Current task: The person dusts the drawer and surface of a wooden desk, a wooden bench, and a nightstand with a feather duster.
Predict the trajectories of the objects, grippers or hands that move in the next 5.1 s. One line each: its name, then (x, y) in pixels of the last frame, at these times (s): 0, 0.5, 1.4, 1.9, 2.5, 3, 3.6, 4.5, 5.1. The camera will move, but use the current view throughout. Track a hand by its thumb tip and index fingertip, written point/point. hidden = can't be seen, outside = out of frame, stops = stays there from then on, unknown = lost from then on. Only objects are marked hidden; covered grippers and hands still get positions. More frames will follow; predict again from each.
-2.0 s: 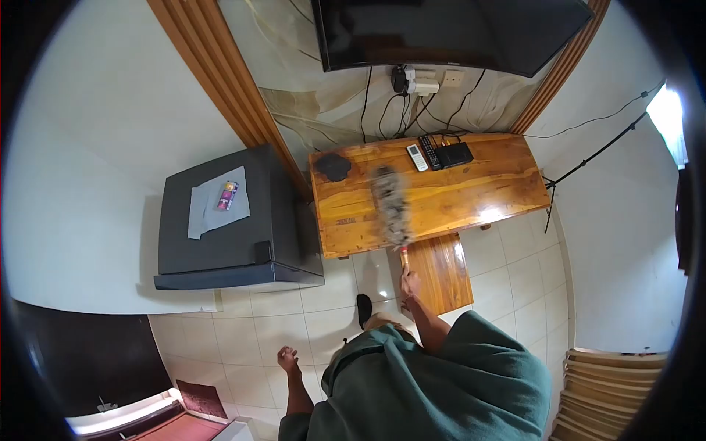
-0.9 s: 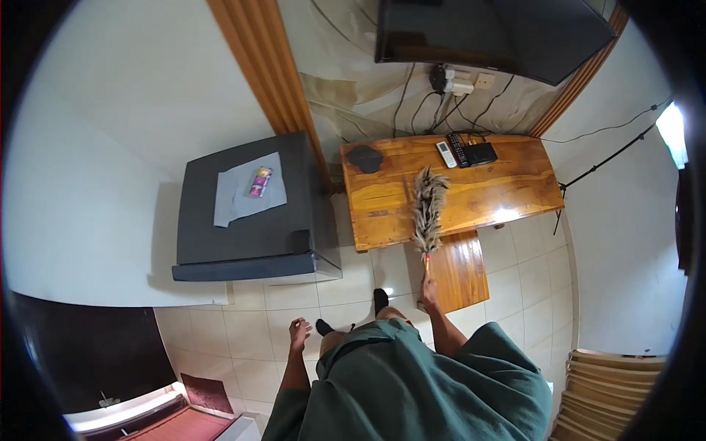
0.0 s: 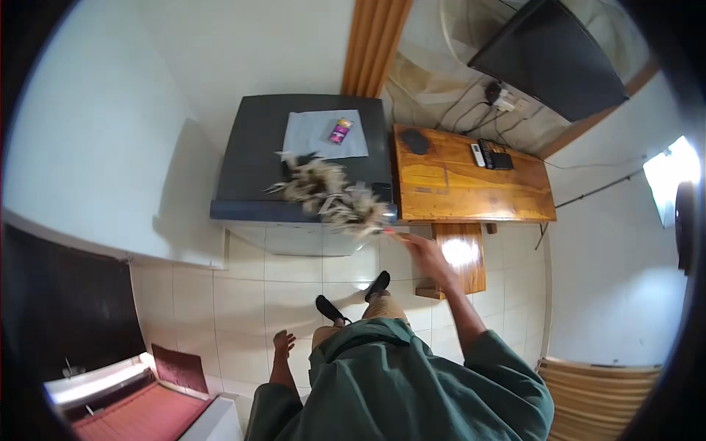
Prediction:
feather duster: (336, 201) (257, 209) (469, 220) (502, 218) (431, 250) (433, 238) (502, 231) (452, 175) (446, 167)
left hand: (287, 329)/(287, 328) (293, 315)/(294, 314) (334, 308)/(332, 308) (348, 319)/(346, 319) (313, 311)/(312, 310) (304, 309)/(303, 309) (376, 293)/(373, 293) (392, 269)/(390, 271) (396, 236)/(395, 238)
right hand: (410, 245)/(405, 237) (321, 250)/(316, 238) (482, 270)/(481, 260) (512, 284)/(512, 265) (487, 280)/(473, 269) (450, 300)/(452, 291) (488, 266)/(484, 266) (472, 219)/(468, 225) (472, 210)/(469, 216)

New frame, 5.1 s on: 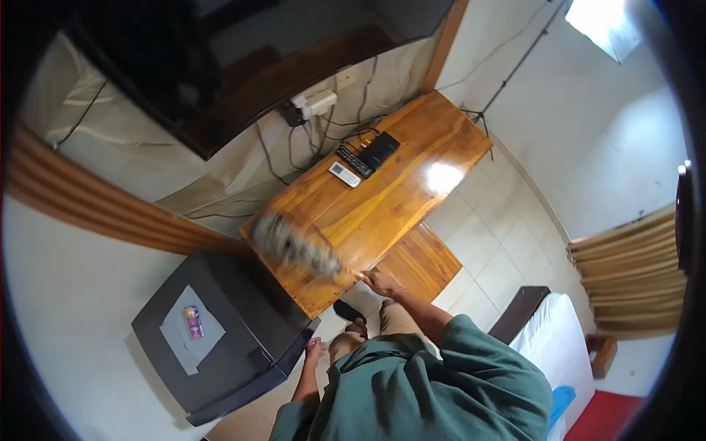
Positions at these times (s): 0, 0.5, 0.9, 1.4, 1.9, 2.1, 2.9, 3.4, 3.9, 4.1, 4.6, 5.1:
feather duster: (306, 251) (379, 271) (420, 211) (481, 149) (436, 118) (469, 125) (485, 249) (464, 365) (522, 297) (528, 304) (546, 305) (549, 246)
left hand: (318, 338)/(319, 337) (329, 293)/(325, 291) (383, 233)/(372, 217) (406, 220)/(388, 201) (407, 215)/(389, 200) unknown
right hand: (366, 276)/(369, 277) (438, 277)/(445, 285) (468, 234)/(469, 243) (482, 186)/(479, 196) (464, 146)/(463, 158) (469, 155)/(466, 166) (469, 267)/(461, 275) (465, 371)/(461, 381) (524, 347)/(521, 349) (540, 335)/(538, 334) (549, 321)/(546, 327) (558, 258)/(558, 259)

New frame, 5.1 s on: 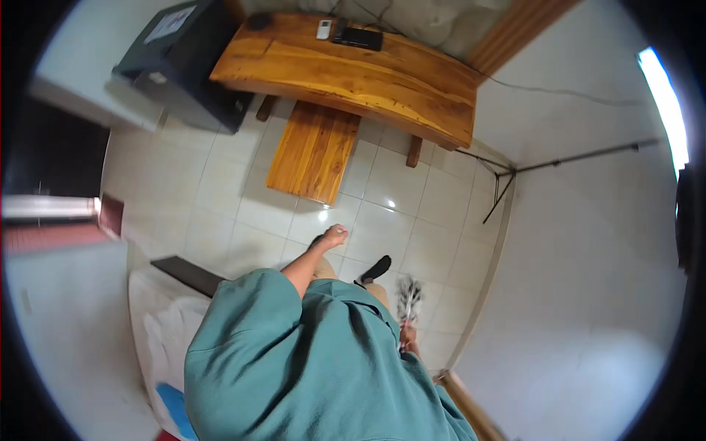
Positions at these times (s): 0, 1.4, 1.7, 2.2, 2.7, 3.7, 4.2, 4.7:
feather duster: (409, 303) (397, 119) (369, 132) (328, 203) (338, 171) (319, 174) (372, 138) (384, 151)
small wooden bench: (313, 151) (313, 151) (314, 159) (318, 160) (316, 166) stops
left hand: (346, 234)/(345, 233) (332, 209)/(334, 191) (327, 204)/(325, 193) (318, 223)/(318, 213) (317, 239)/(318, 237) (313, 219)/(299, 225) (315, 215)/(303, 219) (314, 213)/(304, 218)
right hand: (400, 323)/(400, 326) (404, 143)/(405, 143) (393, 156)/(392, 155) (371, 199)/(360, 195) (374, 191)/(367, 185) (349, 180)/(343, 177) (399, 155)/(397, 153) (397, 148)/(395, 146)

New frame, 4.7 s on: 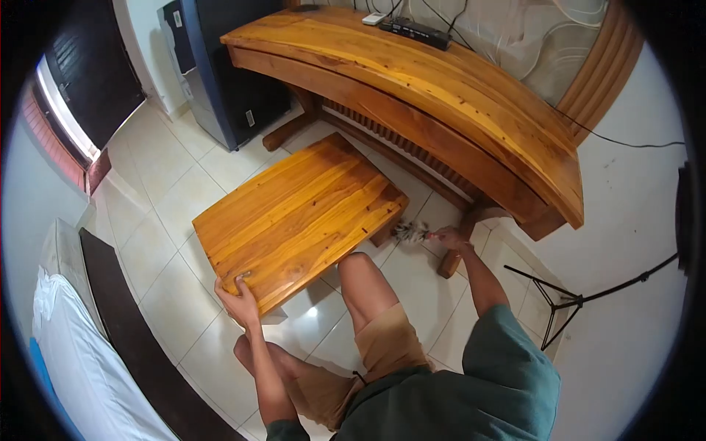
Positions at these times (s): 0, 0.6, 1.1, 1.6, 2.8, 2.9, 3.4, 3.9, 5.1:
feather duster: (411, 233) (407, 208) (409, 288) (382, 241) (386, 238) (383, 240) (313, 294) (297, 307) (347, 262)
left hand: (238, 280)/(220, 279) (240, 278)/(225, 278) (241, 281)/(228, 278) (240, 286)/(229, 280) (229, 286)/(222, 280) (228, 287)/(222, 281) (216, 293)/(218, 286) (220, 295)/(217, 288) (223, 291)/(217, 287)
right hand: (434, 231)/(431, 229) (426, 238)/(423, 235) (440, 311)/(438, 311) (402, 252)/(402, 257) (403, 257)/(402, 268) (397, 262)/(393, 271) (344, 298)/(345, 307) (311, 322)/(311, 330) (353, 277)/(346, 283)

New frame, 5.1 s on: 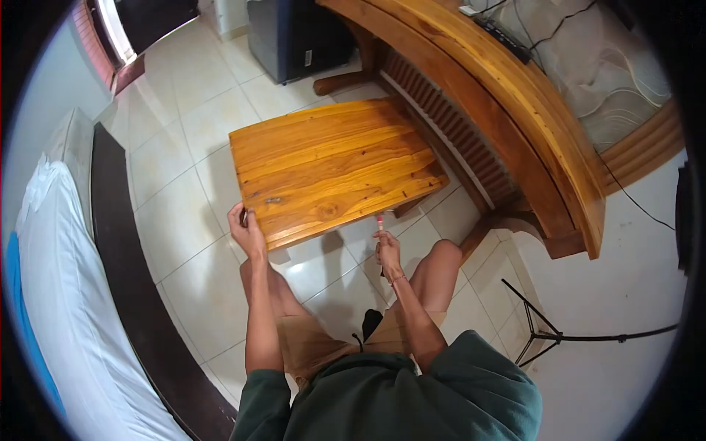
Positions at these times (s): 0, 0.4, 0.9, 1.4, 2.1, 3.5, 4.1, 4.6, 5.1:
feather duster: (379, 219) (302, 257) (297, 264) (315, 276) (301, 253) (383, 222) (417, 206) (402, 217) (412, 203)
right hand: (381, 236)/(373, 240) (322, 274)/(318, 284) (308, 288)/(306, 292) (358, 302)/(359, 302) (370, 234)/(377, 236) (319, 242)/(315, 239) (362, 213)/(358, 211) (363, 225)/(358, 227) (355, 236)/(352, 241)

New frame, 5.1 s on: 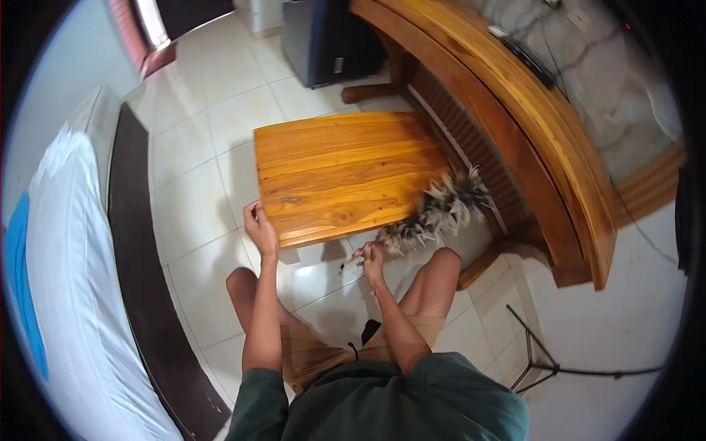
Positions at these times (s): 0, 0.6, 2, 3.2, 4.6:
feather duster: (426, 218) (251, 228) (260, 242) (260, 245) (116, 227)
left hand: (258, 206)/(260, 203) (275, 292)/(279, 285) (276, 279)/(275, 272) (269, 276)/(269, 267) (178, 331)/(214, 329)
right hand: (366, 245)/(363, 249) (279, 310)/(278, 302) (309, 206)/(310, 198) (311, 208)/(313, 199) (251, 353)/(236, 326)

